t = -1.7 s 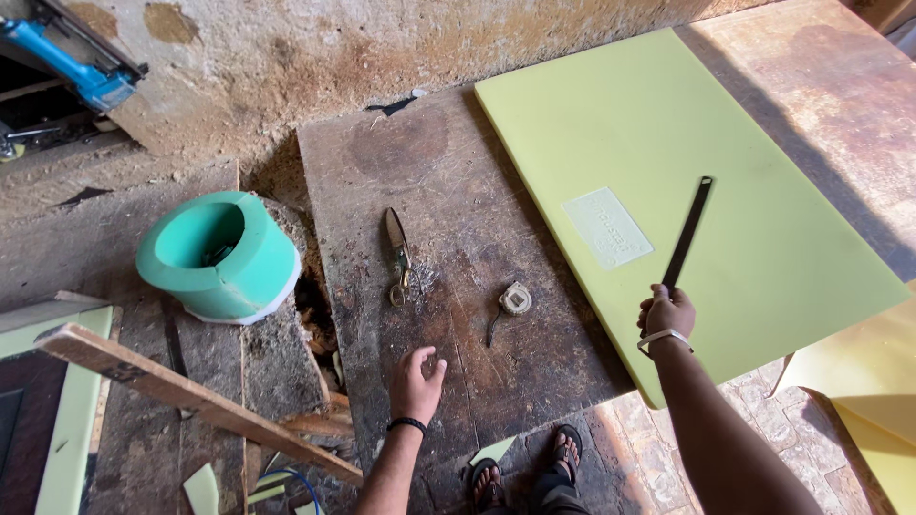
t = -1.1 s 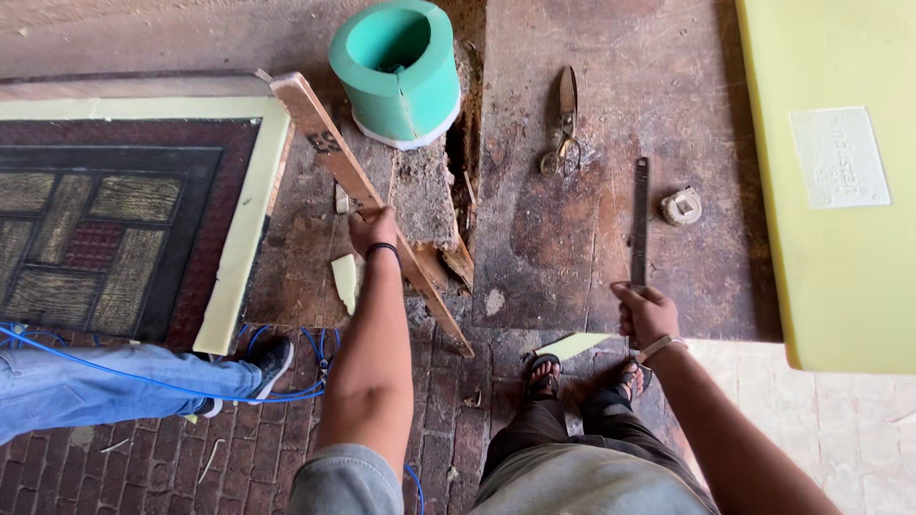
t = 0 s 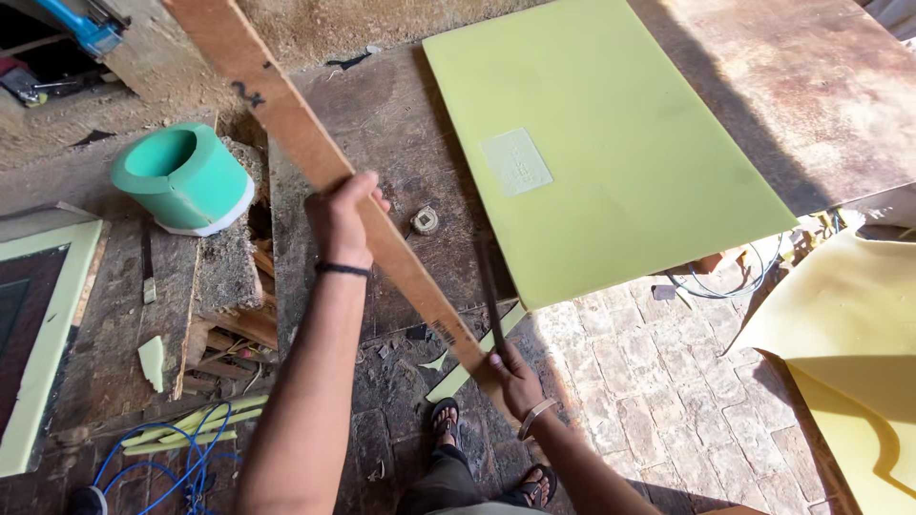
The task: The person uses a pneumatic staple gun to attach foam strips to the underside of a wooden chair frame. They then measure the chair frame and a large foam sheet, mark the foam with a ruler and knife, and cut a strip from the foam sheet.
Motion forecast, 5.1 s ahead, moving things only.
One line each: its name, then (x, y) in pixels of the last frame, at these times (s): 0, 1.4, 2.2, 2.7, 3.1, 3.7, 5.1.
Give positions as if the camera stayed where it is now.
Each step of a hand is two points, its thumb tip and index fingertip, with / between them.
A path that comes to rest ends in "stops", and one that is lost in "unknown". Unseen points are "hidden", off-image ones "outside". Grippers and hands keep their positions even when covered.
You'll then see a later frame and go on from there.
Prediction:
long wooden straightedge: (365, 217) (487, 189) (480, 188) (482, 186) (485, 196) (491, 218) (491, 214)
dark metal hacksaw blade: (490, 298) (525, 243) (512, 242) (513, 241) (517, 250) (539, 262) (537, 271)
left hand: (365, 178)/(362, 183) (490, 204)/(467, 190) (495, 203)/(468, 173) (495, 205)/(469, 175) (497, 204)/(470, 172) (498, 224)/(476, 193) (498, 217)/(479, 186)
right hand: (493, 357)/(488, 357) (507, 290)/(538, 278) (506, 292)/(527, 271) (506, 292)/(526, 271) (519, 293)/(534, 282) (522, 319)/(550, 312) (533, 313)/(535, 314)

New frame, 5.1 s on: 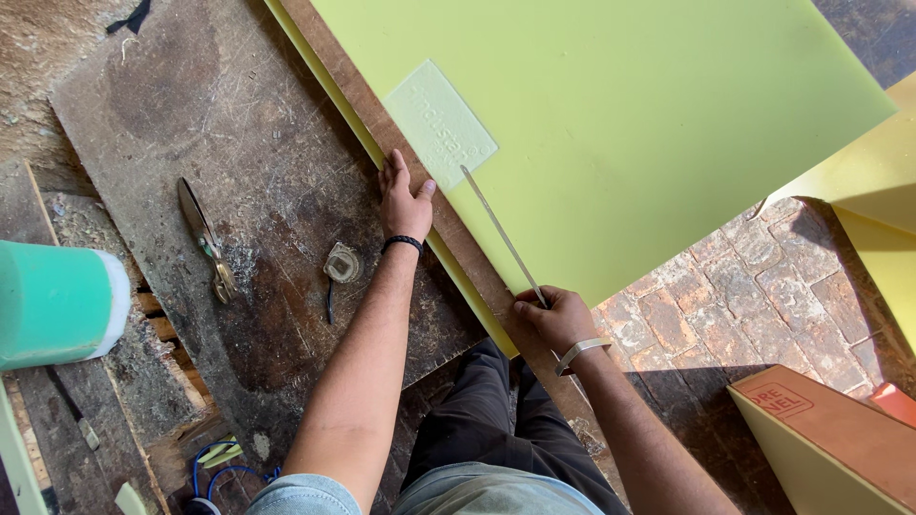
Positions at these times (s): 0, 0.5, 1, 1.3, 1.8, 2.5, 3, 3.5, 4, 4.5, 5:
long wooden straightedge: (421, 183) (421, 182) (420, 181) (415, 170) (398, 139) (394, 139) (384, 134) (382, 124) (386, 128) (382, 125) (379, 118)
dark metal hacksaw blade: (507, 240) (506, 239) (508, 238) (529, 178) (478, 110) outside stops
left hand: (434, 176)/(392, 139) (434, 177)/(392, 139) (435, 180)/(393, 141) (429, 168)/(381, 130) (392, 131)/(338, 61) (389, 149)/(345, 79) (389, 152)/(343, 78) (379, 97)/(330, 57) (345, 44)/(300, 36) (349, 49)/(305, 33) (388, 138)/(344, 58)
right hand: (515, 304)/(519, 299) (517, 307)/(519, 300) (520, 305)/(525, 301) (520, 272)/(528, 236) (487, 195)/(495, 181) (358, 48)/(389, 24) (375, 49)/(397, 28) (394, 36)/(394, 27) (400, 40)/(398, 31) stops

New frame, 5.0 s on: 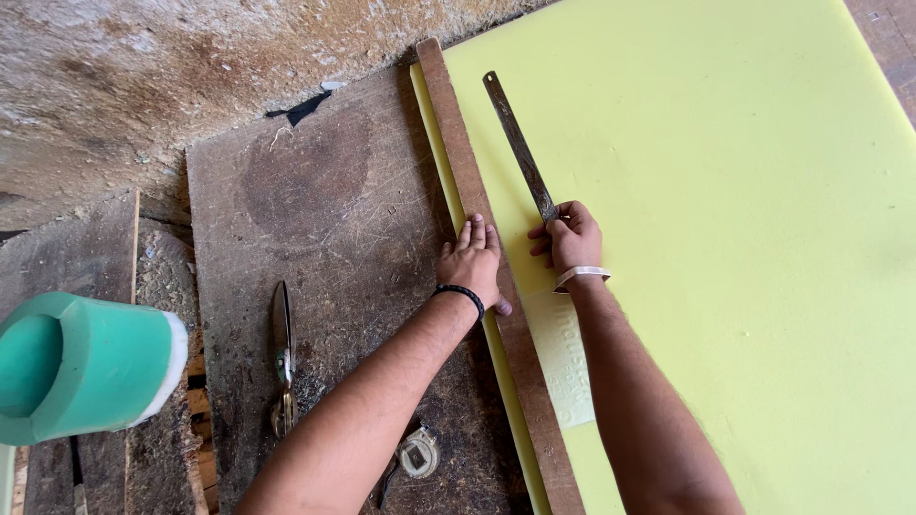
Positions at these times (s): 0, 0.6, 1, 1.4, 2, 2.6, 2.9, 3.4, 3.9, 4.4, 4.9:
long wooden straightedge: (504, 293) (511, 299) (511, 298) (515, 301) (512, 296) (522, 313) (517, 314) (523, 327) (531, 342) (539, 354) (530, 356)
dark metal hacksaw blade: (521, 152) (476, 98) (466, 110) (464, 103) (481, 151) (539, 330) (536, 325) outside outside outside outside
left hand: (508, 318)/(488, 221) (506, 322)/(492, 223) (505, 323)/(495, 228) (505, 319)/(492, 228) (508, 312)/(490, 220) (517, 301)/(500, 215) (543, 418)/(521, 324) (549, 426)/(523, 348) (573, 503)/(557, 415) outside/(570, 470) outside/(533, 431)
right hand: (555, 223)/(551, 214) (492, 159)/(493, 130) (482, 164)/(479, 135) (484, 159)/(476, 130) (494, 199)/(490, 165) (558, 388)/(547, 347) (543, 382)/(541, 328) outside outside outside outside

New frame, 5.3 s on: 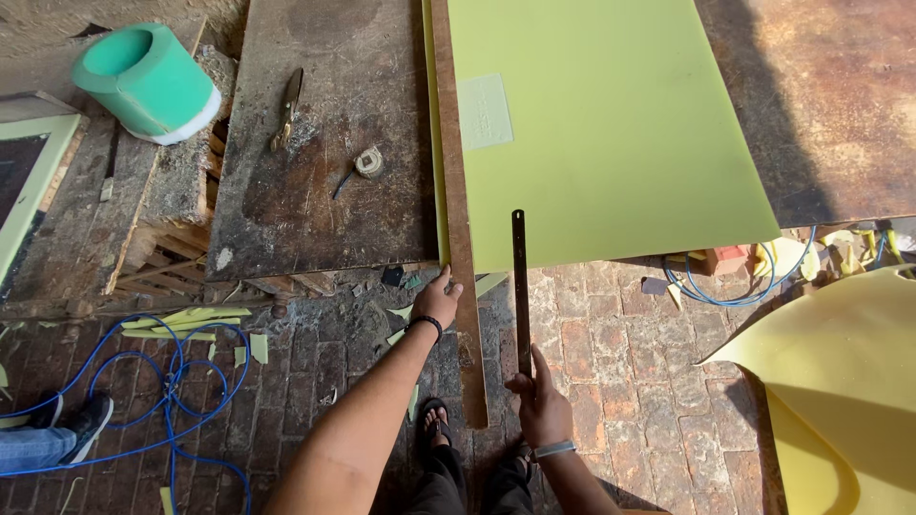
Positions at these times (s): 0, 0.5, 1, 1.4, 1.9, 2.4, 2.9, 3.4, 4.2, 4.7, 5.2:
long wooden straightedge: (451, 136) (468, 129) (490, 121) (481, 123) (484, 133) stops
dark metal hacksaw blade: (521, 298) (523, 241) (553, 245) (541, 232) (546, 237) (555, 266) (544, 265) (535, 267) (535, 272) (538, 261) (536, 252)
long yellow foam strip: (437, 143) (448, 138) (359, 106) (347, 115) (361, 98) (359, 109) stops
left hand: (461, 286)/(447, 264) (461, 247)/(462, 272) (337, 253)/(352, 258) (361, 270)/(316, 273) (352, 220)/(312, 204) (508, 155)/(484, 120) (498, 163)/(479, 122) (495, 163)/(476, 123) (496, 161)/(476, 122) (498, 162)/(478, 123) (486, 181)/(478, 146)
right hand: (518, 374)/(525, 356) (508, 301)/(502, 306) (530, 298)/(527, 306) (523, 291)/(523, 297) (518, 290)/(518, 301) (528, 321)/(531, 327) (515, 321)/(518, 326) (505, 323)/(513, 327) (504, 331)/(513, 331) (507, 316)/(514, 320) (506, 306)/(511, 313)

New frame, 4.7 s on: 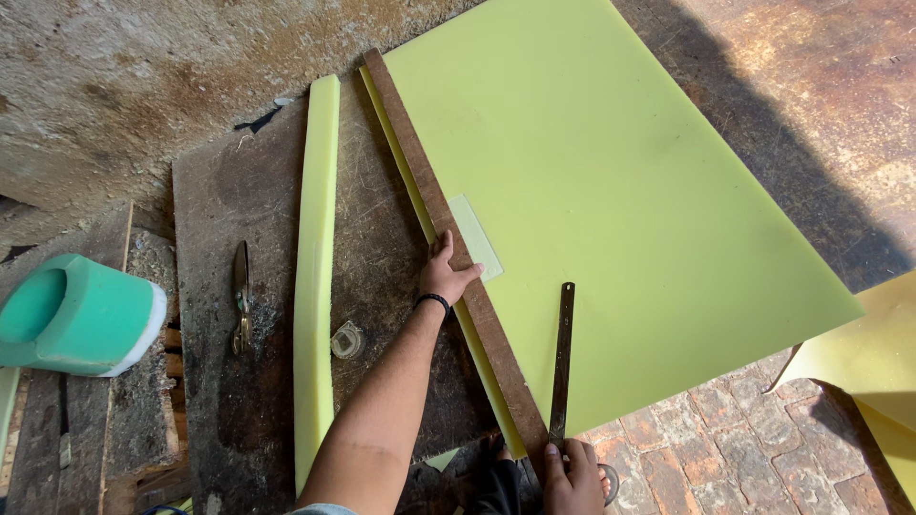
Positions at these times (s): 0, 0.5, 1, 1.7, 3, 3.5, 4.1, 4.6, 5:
dark metal hacksaw blade: (563, 363) (560, 366) (559, 365) (523, 263) (404, 102) (397, 96) (424, 147) (482, 277) (490, 305)
left hand: (482, 266)/(446, 227) (476, 292)/(455, 254) (475, 294)/(454, 256) (460, 260)/(430, 201) (472, 288)/(443, 222) (472, 284)/(442, 221) (462, 278)/(435, 215) (465, 271)/(440, 218) (488, 349)/(462, 276)
right hand: (550, 447)/(559, 444) (547, 450)/(555, 450) (545, 451)/(551, 450) (537, 344)/(544, 338) (419, 134)/(416, 115) (415, 130)/(408, 114) (438, 180)/(431, 159) (504, 327)/(491, 295) (503, 355)/(496, 317)

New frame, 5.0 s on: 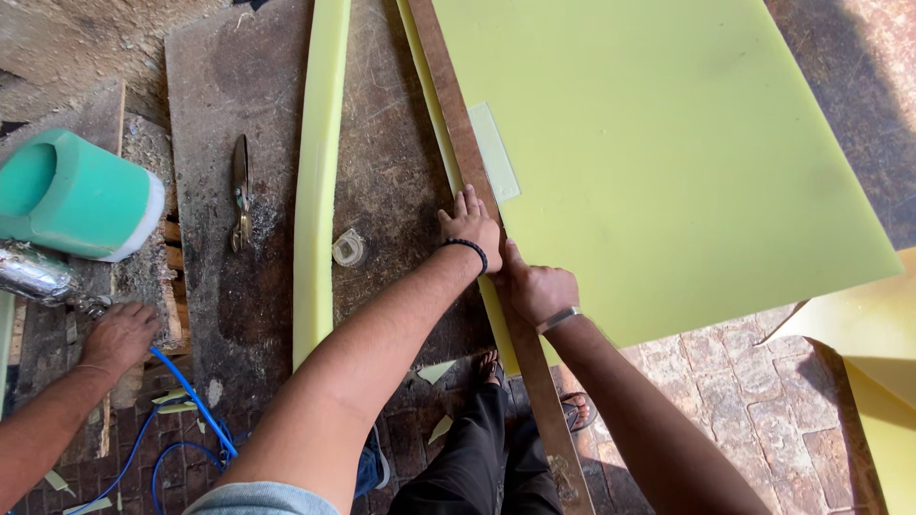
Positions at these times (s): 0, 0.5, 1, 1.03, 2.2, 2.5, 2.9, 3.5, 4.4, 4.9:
long wooden straightedge: (467, 157) (476, 169) (473, 169) (473, 168) (477, 162) (481, 157) (505, 146) (509, 128) (519, 142) (500, 142)
dark metal hacksaw blade: (504, 229) (545, 336) (543, 361) (544, 359) (593, 412) (579, 298) (622, 263) (624, 267) (651, 291) (626, 257)
yellow foam strip with white patch: hidden hidden hidden hidden (460, 173) (461, 169) (450, 130) (328, 184) (321, 191) (321, 191)
small tape measure: (348, 249) (348, 249) (348, 249) (348, 249) (348, 249) (348, 249) (348, 249) (348, 249) (418, 251) (401, 249)
left hand: (496, 274)/(476, 196) (521, 326)/(499, 248) (513, 339)/(492, 250) (512, 339)/(491, 250) (513, 310)/(475, 283) (522, 300)/(526, 313) (478, 292)/(483, 294) (301, 334)/(280, 337) (443, 263)/(419, 223) (545, 208)/(511, 169)
right hand: (511, 281)/(508, 242) (557, 398)/(556, 361) (566, 430)/(558, 389) (565, 426)/(557, 387) (641, 503)/(645, 466) (605, 390)/(600, 386) (615, 341)/(612, 343) (615, 331)/(622, 332) (626, 363)/(632, 368) (609, 325)/(611, 328)

